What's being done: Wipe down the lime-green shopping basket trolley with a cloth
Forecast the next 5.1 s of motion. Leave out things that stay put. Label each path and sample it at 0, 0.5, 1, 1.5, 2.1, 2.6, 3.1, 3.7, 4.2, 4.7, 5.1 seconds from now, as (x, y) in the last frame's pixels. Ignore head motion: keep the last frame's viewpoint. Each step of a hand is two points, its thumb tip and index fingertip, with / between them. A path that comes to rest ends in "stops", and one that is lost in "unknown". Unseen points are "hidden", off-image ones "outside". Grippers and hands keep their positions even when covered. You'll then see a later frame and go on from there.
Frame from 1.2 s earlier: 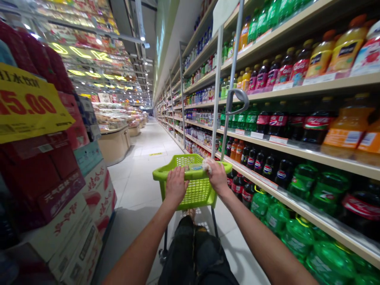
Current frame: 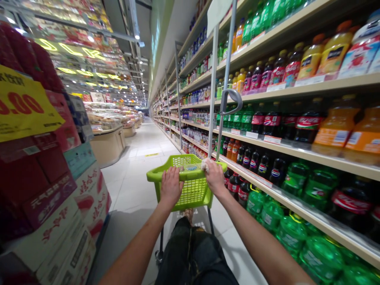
small whitish cloth: (204, 165) (201, 166) (193, 167) (203, 167) (186, 166) (178, 167) (174, 170) (186, 165) (189, 164) (193, 165) (199, 164)
left hand: (181, 180)/(179, 168) (181, 181)/(179, 168) (181, 181)/(180, 168) (181, 181)/(179, 168) (178, 180)/(177, 168) (169, 179)/(167, 169) (169, 182)/(168, 171) (189, 173)/(189, 165) (188, 167)/(188, 159) (190, 167)/(191, 163) (197, 167)/(197, 166)
right hand: (207, 168)/(205, 161) (204, 169)/(202, 162) (188, 171)/(190, 168) (202, 170)/(200, 166) (188, 173)/(185, 167) (178, 177)/(175, 170) (174, 178)/(171, 171) (200, 174)/(202, 162) (200, 175)/(200, 160) (197, 178)/(199, 161) (203, 177)/(202, 159)

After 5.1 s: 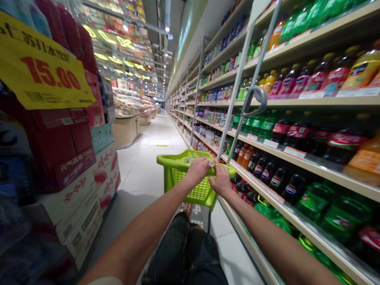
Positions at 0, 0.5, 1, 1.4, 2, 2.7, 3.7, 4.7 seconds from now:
lime-green shopping trolley: (193, 178) (195, 179) (196, 178) (195, 178) (194, 178) (196, 178) (192, 179) (194, 164)
small whitish cloth: (210, 163) (212, 164) (210, 166) (208, 165) (206, 166) (180, 160) (171, 158) (196, 157)
left hand: (208, 165)/(208, 165) (210, 167)/(212, 163) (208, 169)/(211, 164) (205, 168)/(208, 162) (202, 170)/(206, 164) (178, 163)/(181, 157) (171, 160)/(174, 157) (196, 159)/(197, 157)
right hand: (212, 177)/(214, 159) (213, 179)/(217, 160) (214, 180)/(218, 160) (212, 180)/(216, 161) (213, 180)/(215, 162) (212, 180)/(215, 162) (208, 177)/(211, 163) (204, 160)/(201, 155)

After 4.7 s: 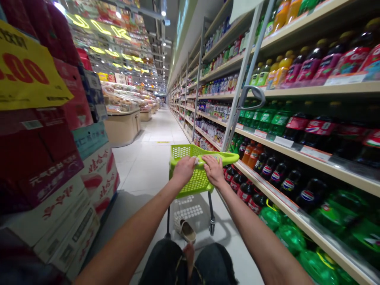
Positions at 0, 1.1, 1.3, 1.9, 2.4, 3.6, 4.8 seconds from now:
small whitish cloth: (195, 162) (196, 159) (177, 158) (192, 161) (212, 166) (197, 166) (218, 171)
left hand: (195, 164)/(196, 161) (192, 161)/(195, 159) (179, 156)/(182, 156) (189, 161)/(193, 160) (207, 171)/(214, 166) (199, 170)/(203, 165) (215, 180)/(220, 172)
right hand: (205, 165)/(201, 158) (205, 165)/(201, 158) (204, 165)/(201, 158) (210, 161)/(205, 158) (221, 164)/(218, 159) (219, 170)/(217, 169) (228, 170)/(225, 169)

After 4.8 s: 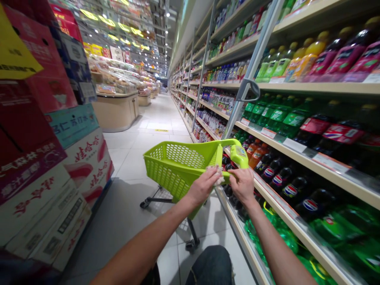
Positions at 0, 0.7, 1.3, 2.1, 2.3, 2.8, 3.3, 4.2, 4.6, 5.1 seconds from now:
lime-green shopping trolley: (189, 171) (195, 173) (197, 177) (200, 180) (200, 180) (199, 179) (200, 176) (197, 172) stops
small whitish cloth: (218, 176) (206, 173) (168, 169) (168, 195) (173, 179) (185, 187) (200, 184) (220, 181) (218, 196) (211, 190)
left hand: (214, 186)/(221, 177) (200, 176)/(206, 170) (167, 171)/(172, 167) (161, 196)/(170, 187) (167, 187)/(174, 178) (179, 193)/(187, 186) (196, 190)/(202, 184) (221, 188)/(228, 182) (222, 203)/(227, 201) (206, 188)/(212, 181)
right hand: (231, 175)/(227, 174) (224, 175)/(224, 172) (212, 181)/(211, 175) (218, 184)/(218, 181) (219, 183)/(219, 181) (218, 182)/(218, 180) (218, 179)/(216, 179) (236, 166)/(230, 164) (233, 167)/(227, 165) (228, 170)/(222, 169)

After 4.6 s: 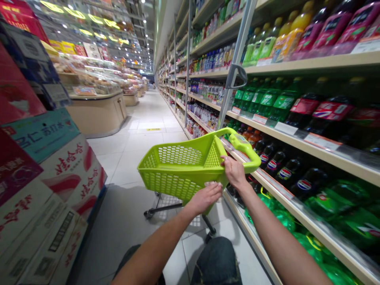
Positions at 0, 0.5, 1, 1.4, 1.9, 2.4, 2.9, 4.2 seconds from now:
lime-green shopping trolley: (189, 166) (189, 168) (185, 168) (185, 169) (187, 171) (191, 169) (194, 168) (198, 170)
small whitish cloth: (215, 188) (207, 184) (204, 176) (228, 158) (210, 180) (213, 173) (201, 169) (161, 178)
left hand: (219, 194)/(224, 191) (202, 182)/(207, 174) (205, 178)/(211, 168) (181, 177)/(179, 164) (181, 184)/(180, 167) (187, 187)/(187, 169) (176, 187)/(178, 171) (145, 191)/(153, 176)
right hand: (227, 157)/(221, 156) (222, 161)/(216, 160) (200, 187)/(208, 170) (231, 171)/(223, 161) (216, 184)/(208, 178) (219, 182)/(211, 175) (206, 175)/(199, 169) (155, 193)/(150, 191)

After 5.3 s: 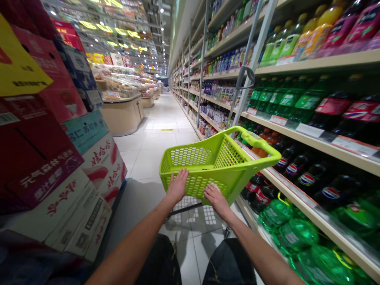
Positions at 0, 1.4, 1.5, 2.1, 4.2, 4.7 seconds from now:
small whitish cloth: (208, 190) (229, 194) (233, 183) (244, 168) (224, 163) (213, 168)
left hand: (181, 185)/(189, 172) (195, 186)/(201, 170) (192, 185)/(196, 169) (187, 188)/(189, 170) unknown
right hand: (207, 193)/(201, 190) (234, 197)/(226, 192) (243, 190)/(235, 183) (252, 174)/(242, 167) (227, 164)/(222, 157) (216, 166)/(212, 164)

